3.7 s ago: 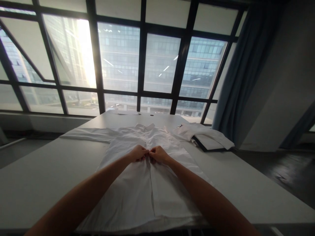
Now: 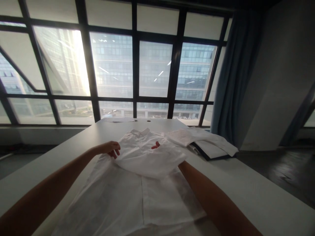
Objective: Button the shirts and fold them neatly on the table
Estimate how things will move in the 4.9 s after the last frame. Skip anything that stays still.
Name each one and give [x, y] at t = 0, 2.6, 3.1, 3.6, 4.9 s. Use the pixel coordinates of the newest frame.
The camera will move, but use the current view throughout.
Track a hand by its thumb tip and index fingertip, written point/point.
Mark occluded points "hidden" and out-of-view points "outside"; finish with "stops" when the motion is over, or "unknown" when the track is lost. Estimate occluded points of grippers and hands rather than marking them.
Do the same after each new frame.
left hand: [119, 150]/[119, 151] [125, 132]/[125, 132] [123, 143]/[121, 140] [131, 142]/[130, 138] [129, 142]/[127, 141]

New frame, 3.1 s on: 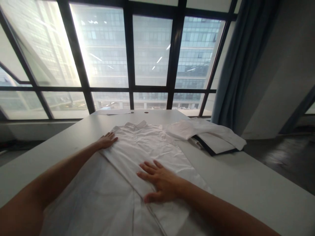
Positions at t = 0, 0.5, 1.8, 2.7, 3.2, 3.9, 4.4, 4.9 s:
white button-up shirt: [138, 167] [139, 165] hidden [124, 180] [124, 174] [131, 174] stops
left hand: [117, 138]/[115, 133] [126, 136]/[125, 132] [122, 137]/[120, 135] [94, 168]/[93, 170] [89, 176]/[91, 172] [111, 185]/[107, 184] [101, 201]/[110, 179] [100, 185]/[102, 179]
right hand: [145, 202]/[137, 171] [138, 208]/[125, 177] unknown

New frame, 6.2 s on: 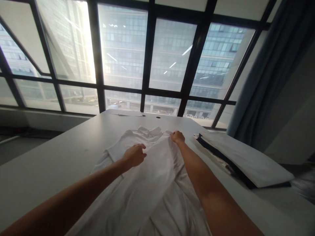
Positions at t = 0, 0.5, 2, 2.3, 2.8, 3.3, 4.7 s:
white button-up shirt: [147, 174] [146, 173] [156, 187] [157, 182] [155, 186] [155, 188] [160, 180]
left hand: [146, 155]/[146, 151] [165, 200]/[169, 176] [163, 225]/[172, 190] [158, 196]/[164, 177] [148, 196]/[151, 168] [148, 204]/[154, 173] [107, 184]/[103, 186]
right hand: [170, 134]/[172, 135] [164, 139]/[168, 136] [171, 151]/[173, 144] [178, 151]/[181, 147] [153, 181]/[153, 158] [156, 182]/[156, 163] [215, 187]/[220, 188]

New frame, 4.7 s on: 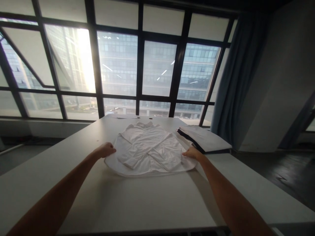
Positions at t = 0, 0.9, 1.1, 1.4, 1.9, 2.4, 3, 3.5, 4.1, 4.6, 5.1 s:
white button-up shirt: [148, 151] [157, 152] [157, 151] [156, 151] [148, 150] [148, 150] [148, 150] [149, 153] [150, 169] [149, 180] [148, 169]
left hand: [117, 152]/[114, 153] [144, 153]/[146, 153] [143, 162]/[145, 155] [146, 163]/[146, 154] [146, 164]/[147, 155] [146, 175]/[144, 171] [150, 169]/[147, 172] [146, 175]/[149, 160] [141, 158]/[142, 151] [141, 160]/[142, 157] [142, 140]/[141, 139]
right hand: [182, 154]/[186, 155] [185, 153]/[184, 153] [184, 152]/[184, 153] [180, 148]/[178, 146] [156, 158]/[153, 152] [152, 159]/[149, 155] [153, 164]/[148, 160] [157, 172]/[153, 155] [156, 159]/[155, 152] [156, 160]/[155, 156] [153, 144]/[154, 139]

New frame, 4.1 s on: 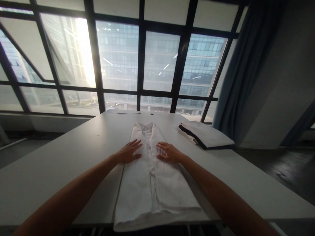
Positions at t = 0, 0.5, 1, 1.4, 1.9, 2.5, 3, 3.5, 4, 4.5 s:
white button-up shirt: [150, 164] [150, 174] [148, 164] [148, 159] [147, 159] [147, 158] [148, 160] [147, 158] [148, 154] [147, 147]
left hand: [142, 153]/[143, 146] [141, 155]/[143, 152] [142, 136]/[142, 134] [141, 134]/[140, 130] [142, 129]/[142, 127] [139, 126]/[139, 124] [144, 134]/[142, 131] [144, 138]/[142, 134] [145, 135]/[143, 132] [147, 139]/[146, 135]
right hand: [157, 154]/[156, 147] [157, 156]/[156, 152] [154, 140]/[155, 134] [151, 136]/[154, 131] [153, 129]/[155, 124] [154, 126]/[155, 125] [151, 133]/[153, 131] [150, 138]/[153, 135] [149, 133]/[152, 131] [149, 138]/[152, 135]

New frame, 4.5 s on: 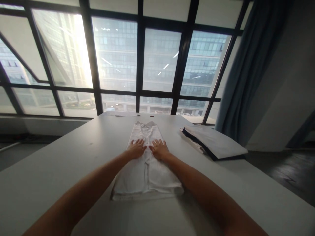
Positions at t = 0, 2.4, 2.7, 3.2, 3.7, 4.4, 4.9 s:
white button-up shirt: [147, 157] [149, 162] [149, 162] [149, 164] [150, 164] [148, 159] [149, 162]
left hand: [146, 148]/[146, 143] [133, 140]/[131, 143] [131, 140]/[130, 139] [150, 176]/[148, 162] [146, 163]/[144, 154] [144, 144]/[141, 139] [145, 166]/[148, 156]
right hand: [150, 147]/[152, 142] [161, 142]/[164, 142] [164, 141]/[167, 138] [155, 170]/[155, 159] [154, 161]/[156, 154] [153, 144]/[157, 138] [157, 149]/[165, 145]

